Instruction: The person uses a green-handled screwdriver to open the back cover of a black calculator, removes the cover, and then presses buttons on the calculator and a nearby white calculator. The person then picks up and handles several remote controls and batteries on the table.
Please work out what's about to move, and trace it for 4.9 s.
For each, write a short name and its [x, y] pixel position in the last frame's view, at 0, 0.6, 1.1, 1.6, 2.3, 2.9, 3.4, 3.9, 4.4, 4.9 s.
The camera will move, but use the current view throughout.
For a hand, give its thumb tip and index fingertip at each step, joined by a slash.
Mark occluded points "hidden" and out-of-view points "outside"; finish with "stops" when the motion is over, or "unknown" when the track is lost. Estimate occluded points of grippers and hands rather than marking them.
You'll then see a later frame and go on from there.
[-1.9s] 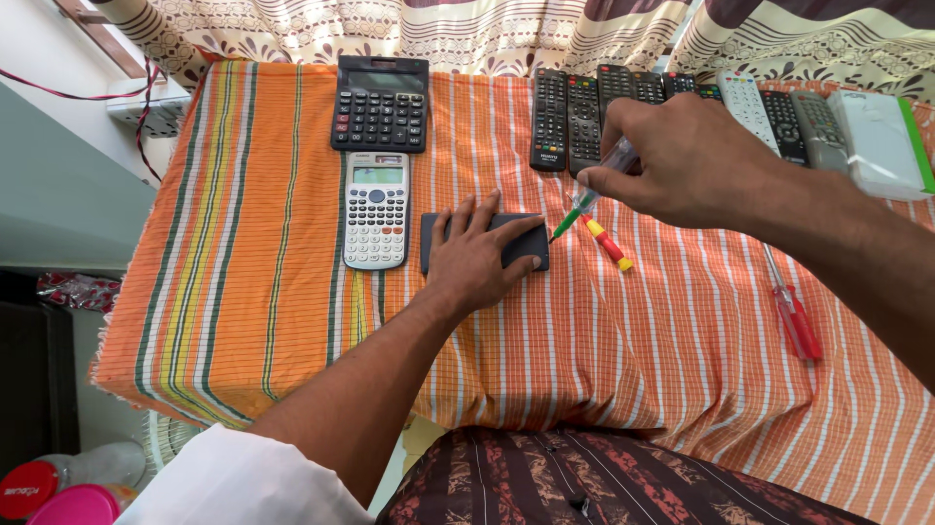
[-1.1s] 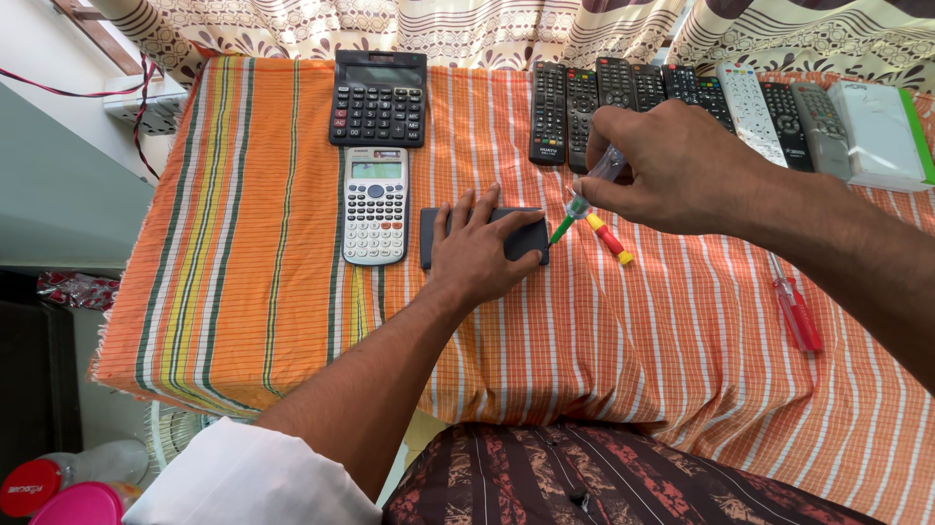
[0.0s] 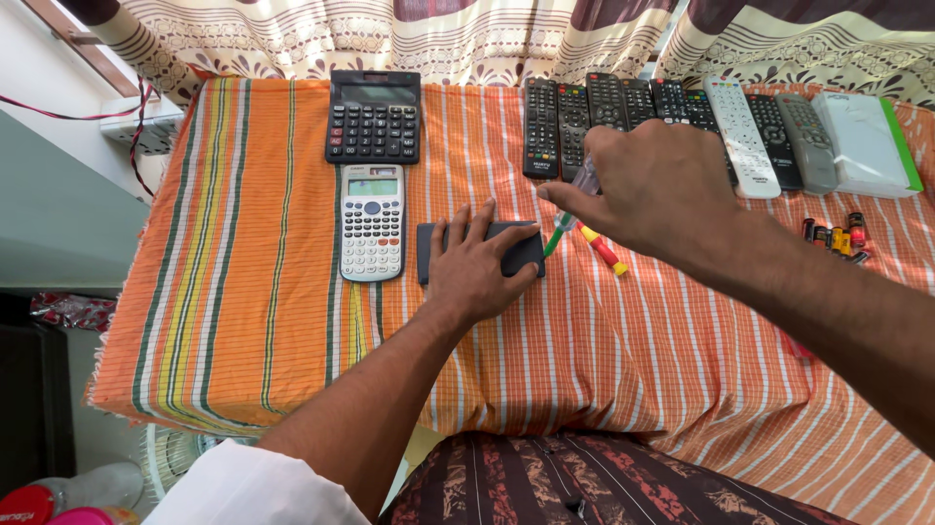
right hand: [551, 200]/[618, 178] [538, 212]/[588, 185] [569, 205]/[594, 172] [556, 223]/[586, 195] [574, 210]/[584, 187] [573, 234]/[571, 189] [563, 225]/[594, 203] [590, 229]/[579, 206] [564, 202]/[582, 200] [581, 234]/[587, 207]

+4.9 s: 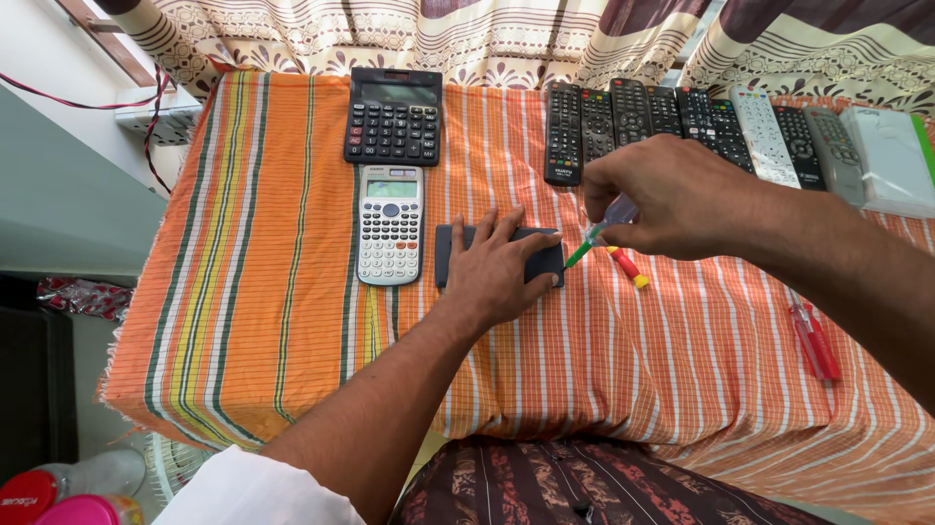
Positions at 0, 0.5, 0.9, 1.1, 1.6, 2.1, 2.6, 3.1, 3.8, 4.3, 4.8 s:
green screwdriver with clear handle: [599, 230] [606, 230] [611, 230] [616, 232] [635, 212] [638, 181] [630, 183] [632, 220] [639, 266] [639, 275] [642, 274]
left hand: [553, 288]/[555, 237] [552, 286]/[555, 238] [551, 285]/[554, 234] [550, 284]/[553, 234] [548, 284]/[553, 233] [570, 215]/[564, 224] [597, 178]/[596, 195] [610, 213]/[595, 201] [615, 264]/[597, 249] [613, 278]/[594, 265] [613, 283]/[592, 267]
right hand: [603, 241]/[611, 213] [602, 230]/[615, 205] [598, 240]/[610, 206] [600, 242]/[609, 208] [624, 220]/[630, 189] [625, 182]/[641, 160] [644, 184]/[636, 169] [618, 243]/[624, 217] [625, 287]/[620, 262] [625, 298]/[620, 277] [626, 294]/[617, 273]

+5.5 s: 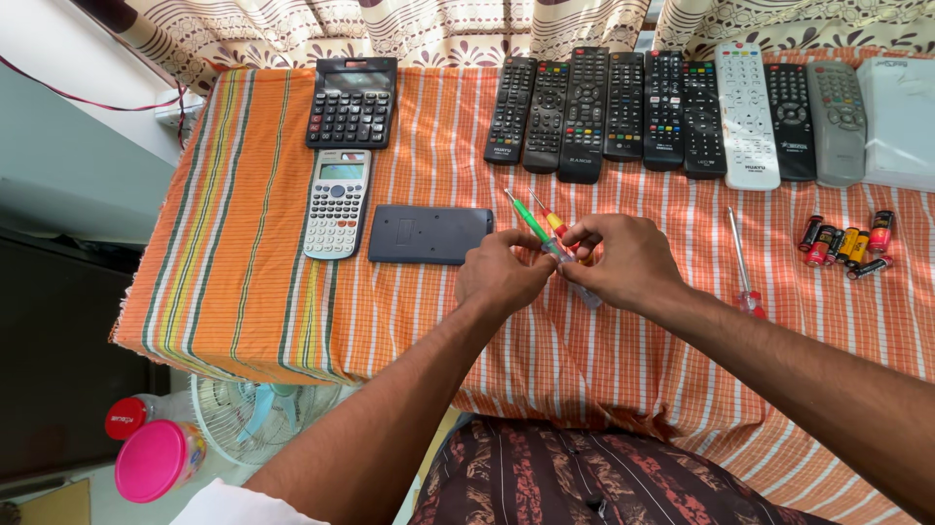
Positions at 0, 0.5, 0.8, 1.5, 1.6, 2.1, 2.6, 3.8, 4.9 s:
green screwdriver with clear handle: [557, 251] [558, 247] [530, 242] [491, 236] [486, 235] [459, 231] stops
dark scientific calculator: [431, 235] [431, 235] [431, 235] [417, 229] [418, 228] [418, 218] [409, 179] [406, 164] [395, 152]
left hand: [555, 262]/[538, 254] [533, 237]/[526, 227] [474, 220]/[467, 204] [378, 268]/[375, 181] [377, 267]/[378, 184] [379, 260]/[384, 199] [363, 163]/[360, 180] [378, 168]/[382, 171] [374, 171]/[383, 172]
right hand: [566, 268]/[572, 252] [559, 243]/[558, 223] [519, 227]/[525, 197] [438, 265]/[441, 202] [439, 267]/[439, 209] [443, 251]/[432, 194] [411, 172]/[427, 189] [412, 148]/[417, 161] [410, 162]/[413, 153]

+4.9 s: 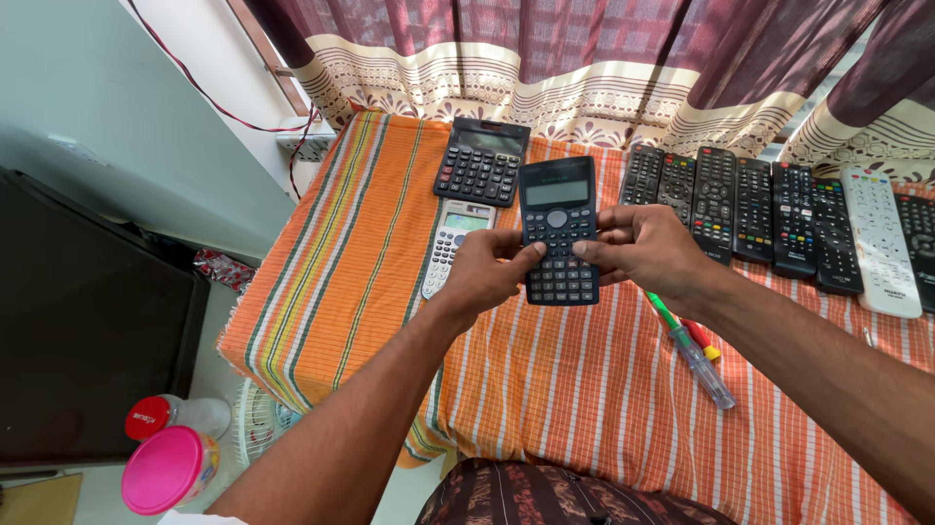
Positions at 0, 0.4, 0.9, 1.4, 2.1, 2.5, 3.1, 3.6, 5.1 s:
dark scientific calculator: [560, 232] [558, 225] [561, 217] [561, 216] [554, 214] [556, 214] [575, 224] [571, 227] [589, 204]
left hand: [542, 248]/[539, 247] [538, 254]/[537, 248] [531, 250]/[534, 237] [523, 255]/[527, 240] [533, 231]/[532, 226] [537, 220]/[541, 222] [546, 212]/[549, 214] [539, 212]/[546, 216] [561, 235]/[544, 179]
right hand: [584, 248]/[581, 238] [579, 248]/[576, 234] [585, 239]/[579, 225] [588, 236]/[583, 227] [581, 258]/[572, 250] [588, 234]/[581, 235] [611, 205]/[595, 216] [612, 211]/[593, 218] [608, 237]/[608, 192]

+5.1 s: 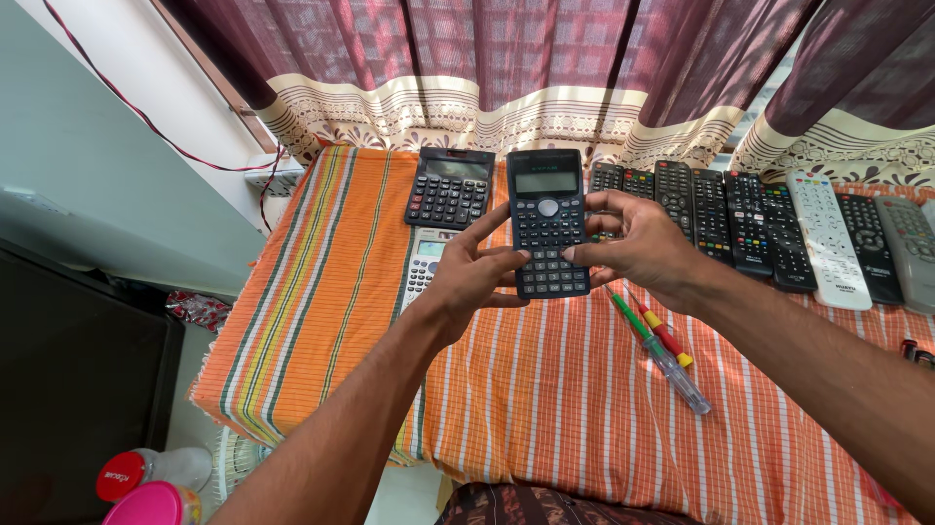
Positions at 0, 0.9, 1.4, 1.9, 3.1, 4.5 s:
dark scientific calculator: [549, 225] [549, 230] [557, 251] [558, 242] [568, 203] [565, 202]
left hand: [525, 257]/[506, 203] [517, 255]/[512, 213] [528, 255]/[527, 237] [530, 245]/[526, 235] [545, 226]/[543, 199] [536, 227]/[542, 212]
right hand: [569, 255]/[567, 212] [578, 255]/[579, 215] [588, 254]/[593, 242] [590, 245]/[592, 238] [597, 226]/[601, 215] [596, 219]/[597, 200]

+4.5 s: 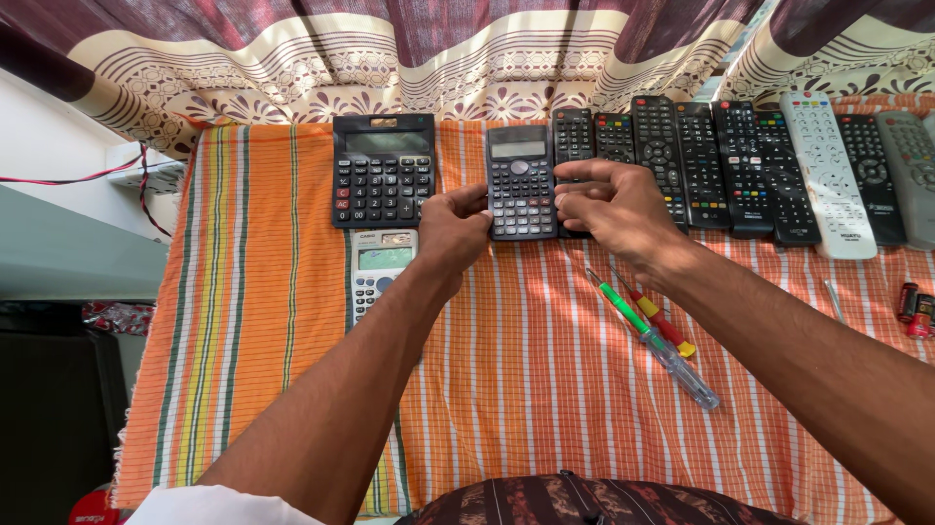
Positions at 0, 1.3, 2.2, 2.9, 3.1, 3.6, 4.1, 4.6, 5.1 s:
left hand: [490, 212]/[495, 188] [480, 214]/[487, 190] [479, 209]/[480, 192] [493, 233]/[484, 197] [492, 235]/[482, 199] [492, 235]/[481, 198] [416, 230]/[401, 193] [355, 303]/[335, 272] [362, 313]/[332, 287]
right hand: [563, 204]/[561, 174] [553, 193]/[553, 171] [548, 206]/[546, 189] [544, 214]/[534, 207] [543, 216]/[534, 210] [535, 203]/[530, 192] [462, 198]/[461, 175] [419, 275]/[427, 253] [406, 313]/[410, 295]

